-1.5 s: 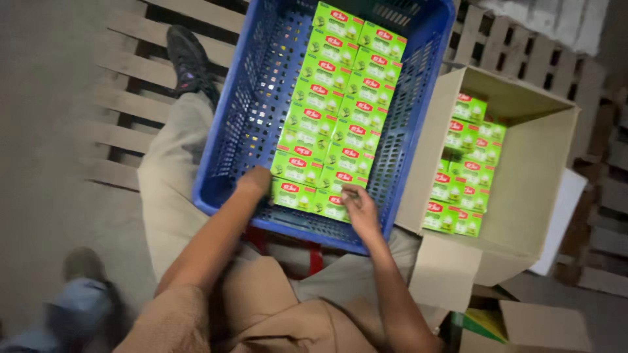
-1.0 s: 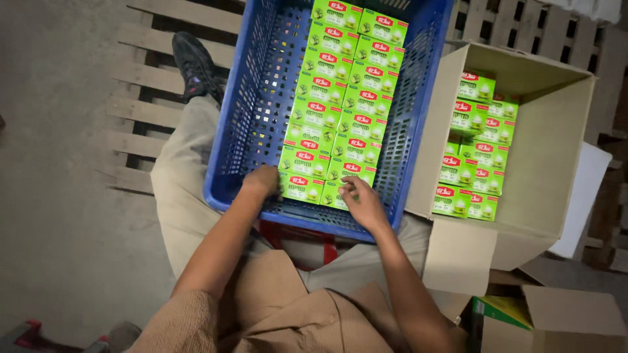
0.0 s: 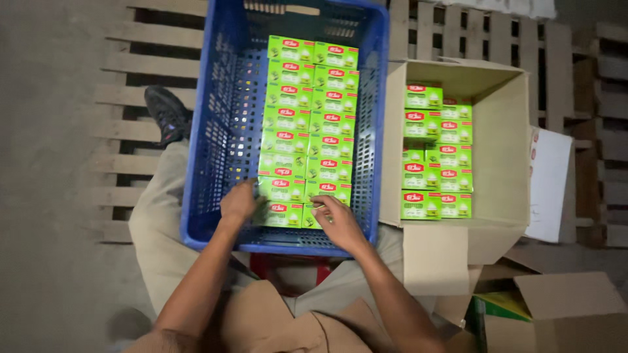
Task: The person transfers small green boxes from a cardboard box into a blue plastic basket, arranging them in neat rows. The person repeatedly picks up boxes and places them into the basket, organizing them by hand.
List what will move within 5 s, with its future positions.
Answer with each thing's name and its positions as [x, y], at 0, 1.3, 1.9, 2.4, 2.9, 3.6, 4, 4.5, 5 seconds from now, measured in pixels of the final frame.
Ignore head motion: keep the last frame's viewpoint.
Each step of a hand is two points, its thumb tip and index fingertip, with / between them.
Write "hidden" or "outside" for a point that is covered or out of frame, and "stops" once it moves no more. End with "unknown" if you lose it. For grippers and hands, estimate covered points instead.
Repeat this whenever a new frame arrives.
small green tea box: [421, 176] [416, 172] [435, 165] [413, 172] [296, 188] [242, 92] [249, 54] [252, 52] [257, 57]
left hand: [263, 198]/[257, 183] [414, 210]/[414, 197] [415, 210]/[433, 177] [364, 210]/[353, 160] [290, 211]/[297, 191] [260, 111]/[225, 88] [265, 70]/[250, 48] [264, 67]/[252, 46] [263, 68]/[246, 47]
right hand: [313, 211]/[310, 199] [427, 147]/[434, 155] [456, 159]/[457, 152] [453, 169]/[453, 155] [322, 162]/[322, 166] [324, 173]/[320, 175] [330, 185]/[327, 184] [324, 187]/[322, 184] [320, 191]/[320, 188]

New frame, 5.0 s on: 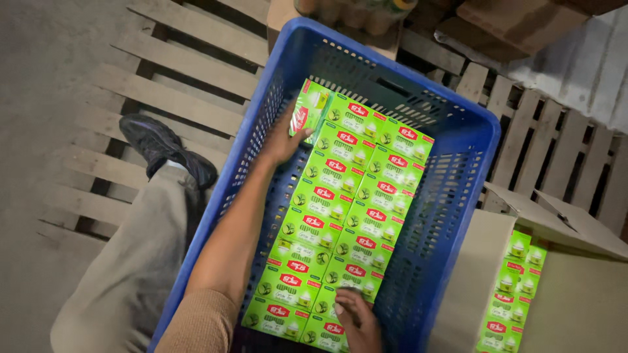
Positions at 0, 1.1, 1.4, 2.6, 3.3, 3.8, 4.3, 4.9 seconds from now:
small green tea box: [510, 277] [510, 277] [510, 277] [500, 286] [511, 305] outside outside [387, 341]
left hand: [312, 130]/[299, 97] [314, 138]/[300, 104] [341, 207]/[341, 180] outside/[498, 312] outside/[469, 283] outside/[466, 301] outside/[420, 296] [393, 347]/[340, 259]
right hand: [337, 304]/[336, 293] [338, 312]/[338, 289] [349, 340]/[344, 320] [536, 277]/[506, 269] [523, 292]/[511, 285] [572, 343]/[551, 325] [442, 342]/[493, 321] [375, 348]/[414, 299]

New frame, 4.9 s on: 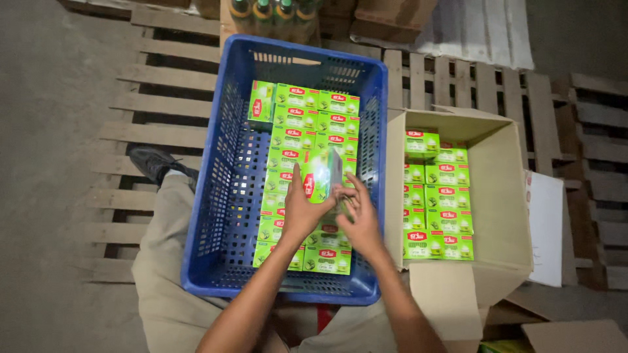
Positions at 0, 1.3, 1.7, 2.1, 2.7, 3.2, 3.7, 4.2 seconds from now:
small green tea box: [320, 175] [259, 144] [259, 143] [262, 144] [263, 144] [257, 141] stops
left hand: [339, 199]/[295, 164] [261, 152]/[243, 138] [263, 153]/[242, 134] [264, 131]/[240, 121] [261, 126]/[245, 112] [267, 133]/[248, 114] [362, 190]/[365, 169] [417, 214]/[420, 200]
right hand: [338, 220]/[351, 175] [333, 218]/[337, 200] [332, 221]/[334, 202] [332, 222]/[333, 201] [328, 226]/[332, 208] [328, 226]/[329, 207] [364, 254]/[350, 236] [457, 193]/[460, 178]

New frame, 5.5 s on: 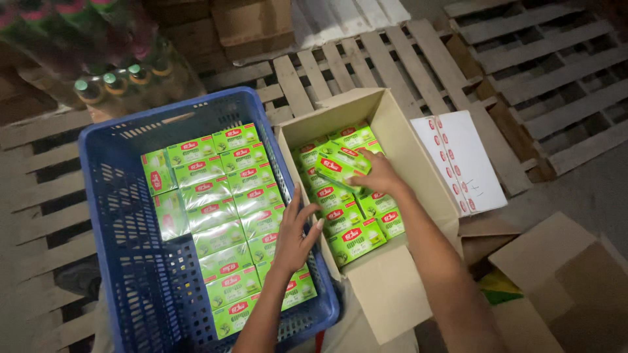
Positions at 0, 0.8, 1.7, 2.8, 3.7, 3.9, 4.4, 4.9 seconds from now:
small green tea box: [341, 165] [284, 223] [166, 273] [176, 266] [179, 265] [181, 259] [187, 258] [182, 264]
left hand: [323, 221]/[322, 209] [276, 269]/[236, 228] [193, 283]/[150, 287] [187, 269]/[164, 269] [189, 263]/[167, 259] [187, 250]/[161, 245] [193, 244]/[164, 236] [209, 229]/[194, 217]
right hand: [349, 184]/[360, 151] [306, 192]/[303, 172] [262, 249]/[265, 221] [262, 254]/[261, 230] [258, 254]/[256, 231] [258, 255]/[257, 231] [258, 256]/[258, 230] [278, 267]/[269, 244]

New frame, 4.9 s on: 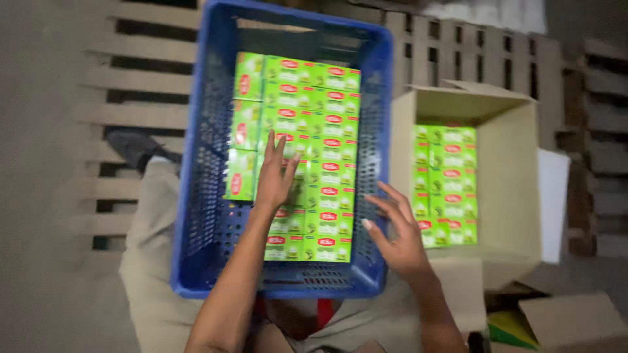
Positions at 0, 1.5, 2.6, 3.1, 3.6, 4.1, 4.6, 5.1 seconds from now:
small green tea box: [431, 232] [436, 202] [346, 205] [287, 218] [231, 215] [242, 211] [244, 216] [245, 221]
left hand: [298, 154]/[284, 135] [419, 247]/[430, 237] [336, 257]/[320, 202] [291, 247]/[267, 203] [247, 237]/[211, 205] [257, 227]/[218, 202] [257, 227]/[226, 192] [252, 221]/[227, 195]
right hand: [366, 222]/[366, 196] [444, 226]/[464, 194] [381, 171]/[379, 161] [314, 195]/[310, 186] [318, 222]/[324, 203] [330, 217]/[331, 204] stops

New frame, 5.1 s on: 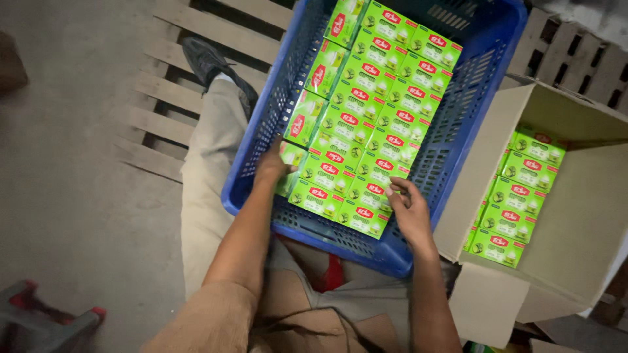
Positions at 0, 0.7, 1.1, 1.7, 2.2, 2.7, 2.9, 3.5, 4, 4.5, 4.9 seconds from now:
left hand: [298, 168]/[282, 135] [298, 154]/[288, 130] [299, 160]/[287, 137] [322, 149]/[290, 117] [336, 112]/[303, 82] [349, 137]/[342, 109] [365, 171]/[366, 143] [492, 239]/[515, 222] [479, 235]/[505, 223] [485, 238]/[509, 228] [483, 236]/[508, 230]
right hand: [388, 190]/[392, 179] [379, 197]/[384, 182] [377, 199]/[382, 182] [374, 200]/[378, 185] [367, 200]/[372, 182] [372, 199]/[375, 182] [384, 203]/[387, 180] [531, 224]/[544, 215] [512, 187]/[537, 199] [509, 199]/[553, 190] [547, 212]/[552, 190]

